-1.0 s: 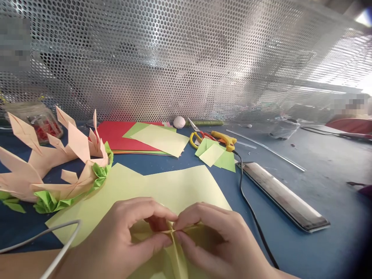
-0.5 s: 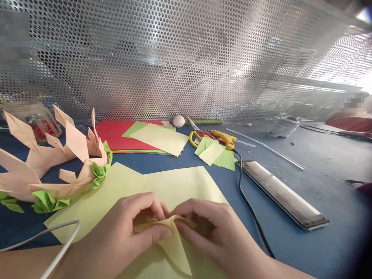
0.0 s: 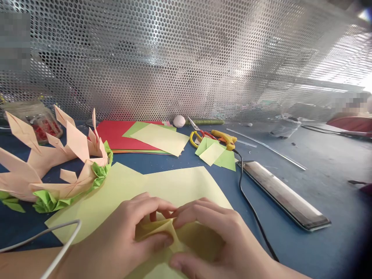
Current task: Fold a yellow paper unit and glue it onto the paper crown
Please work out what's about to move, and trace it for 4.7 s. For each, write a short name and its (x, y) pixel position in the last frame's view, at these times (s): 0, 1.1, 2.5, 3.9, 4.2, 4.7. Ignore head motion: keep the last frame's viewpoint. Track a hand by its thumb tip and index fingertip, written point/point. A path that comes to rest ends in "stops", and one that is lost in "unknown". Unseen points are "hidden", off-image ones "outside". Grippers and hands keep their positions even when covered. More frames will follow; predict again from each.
folded yellow paper unit: (170, 235) (170, 237) (170, 231) (164, 238) (171, 220) (173, 221)
left hand: (164, 236)/(178, 218) (158, 229)/(166, 241) (162, 230)/(166, 240) (167, 245)/(156, 267) (169, 229)/(167, 249) (170, 220)/(170, 249)
right hand: (172, 249)/(172, 233) (182, 236)/(172, 241) (177, 228)/(175, 227) (175, 235)/(179, 248) (177, 230)/(175, 236) (180, 223)/(173, 233)

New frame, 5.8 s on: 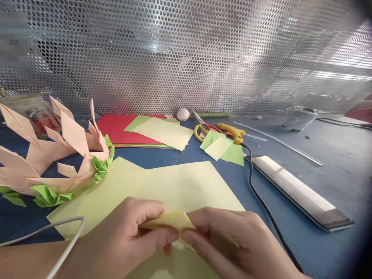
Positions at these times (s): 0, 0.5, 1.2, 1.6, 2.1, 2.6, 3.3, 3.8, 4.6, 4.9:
folded yellow paper unit: (176, 224) (171, 240) (182, 214) (185, 204) (183, 202) (175, 217) (172, 217) (171, 219) (171, 220) (175, 224)
left hand: (173, 230)/(163, 253) (168, 242)/(154, 273) (172, 209)/(160, 251) (173, 205)/(162, 233) (165, 200)/(148, 226) (168, 206)/(179, 211) (167, 208)/(177, 204) (167, 207)/(180, 201) (168, 210)/(185, 208) (169, 224)/(186, 221)
right hand: (183, 231)/(174, 236) (184, 240)/(193, 263) (189, 209)/(198, 230) (196, 196)/(192, 210) (195, 196)/(187, 187) (201, 211)/(181, 218) (207, 222)/(178, 230) (199, 229)/(176, 229) (198, 239)/(177, 242) (191, 226)/(187, 235)

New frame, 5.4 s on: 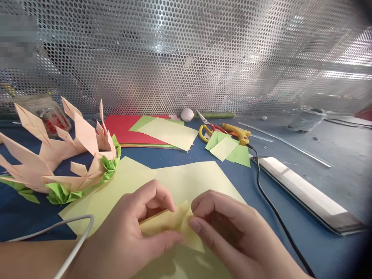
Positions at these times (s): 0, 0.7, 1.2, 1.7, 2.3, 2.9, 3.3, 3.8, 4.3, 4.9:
folded yellow paper unit: (177, 223) (169, 210) (171, 208) (173, 208) (172, 211) (172, 215) (179, 209) (180, 214) (180, 215) (183, 217)
left hand: (183, 232)/(170, 220) (176, 211)/(169, 189) (179, 209)/(169, 197) (180, 207)/(160, 219) (185, 207)/(165, 220) (171, 194)/(160, 212) (175, 196)/(164, 209) (175, 205)/(161, 208) (176, 204)/(164, 213) (178, 205)/(168, 212)
right hand: (191, 215)/(197, 234) (177, 199)/(180, 201) (176, 202)/(169, 204) (181, 203)/(183, 221) (182, 204)/(183, 219) (173, 205)/(178, 217) (181, 195)/(191, 214) (182, 200)/(189, 219) (175, 204)/(181, 222) (179, 201)/(188, 224)

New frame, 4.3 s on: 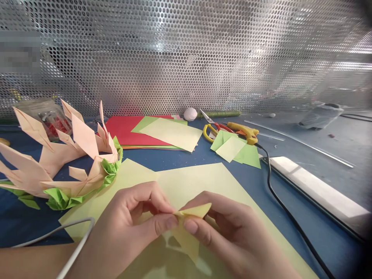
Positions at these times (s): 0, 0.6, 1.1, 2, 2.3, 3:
folded yellow paper unit: (186, 226) (189, 227) (189, 227) (181, 207) (180, 203) (175, 203)
left hand: (181, 212)/(168, 223) (183, 213)/(173, 221) (187, 224)/(169, 232) (186, 213)/(187, 219) (182, 208)/(180, 207) (181, 208)/(179, 207)
right hand: (180, 213)/(187, 232) (184, 208)/(195, 235) (185, 211)/(198, 241) (191, 206)/(209, 195) (198, 194)/(209, 190) (216, 196)/(210, 201)

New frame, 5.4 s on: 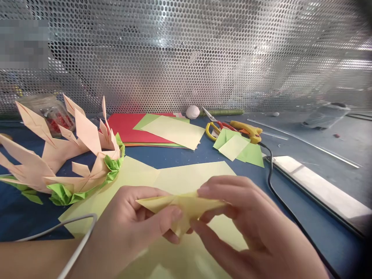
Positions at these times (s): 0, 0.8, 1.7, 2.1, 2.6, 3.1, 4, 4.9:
folded yellow paper unit: (183, 209) (180, 214) (173, 203) (181, 223) (182, 220) (180, 211) (184, 218) (176, 200)
left hand: (188, 212)/(193, 222) (199, 216)/(204, 233) (192, 210)/(186, 223) (191, 235)/(173, 248) (192, 230)/(176, 188) (193, 222)/(169, 169) (187, 207)/(180, 189) (185, 204)/(174, 166)
right hand: (202, 216)/(197, 198) (208, 234)/(179, 232) (195, 237)/(175, 223) (187, 219)/(188, 225) (177, 216)/(191, 229) (179, 222)/(186, 239) (204, 229)/(196, 239) (199, 222)/(178, 223)

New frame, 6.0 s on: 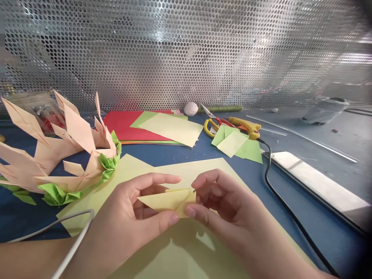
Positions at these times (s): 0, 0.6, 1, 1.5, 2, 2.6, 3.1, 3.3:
folded yellow paper unit: (173, 201) (174, 195) (180, 191) (181, 191) (180, 197) (181, 199) (185, 211) (185, 220)
left hand: (186, 207)/(179, 183) (184, 199)/(176, 174) (183, 199)/(175, 177) (184, 209)/(182, 186) (182, 206)/(180, 188) (186, 215)/(192, 211) (173, 207)/(178, 196) (177, 207)/(182, 207)
right hand: (181, 201)/(190, 193) (184, 197)/(187, 184) (187, 193)/(198, 192) (183, 197)/(196, 195) (177, 214)/(186, 188) (172, 218)/(177, 196) (187, 208)/(185, 206) (188, 213)/(179, 206)

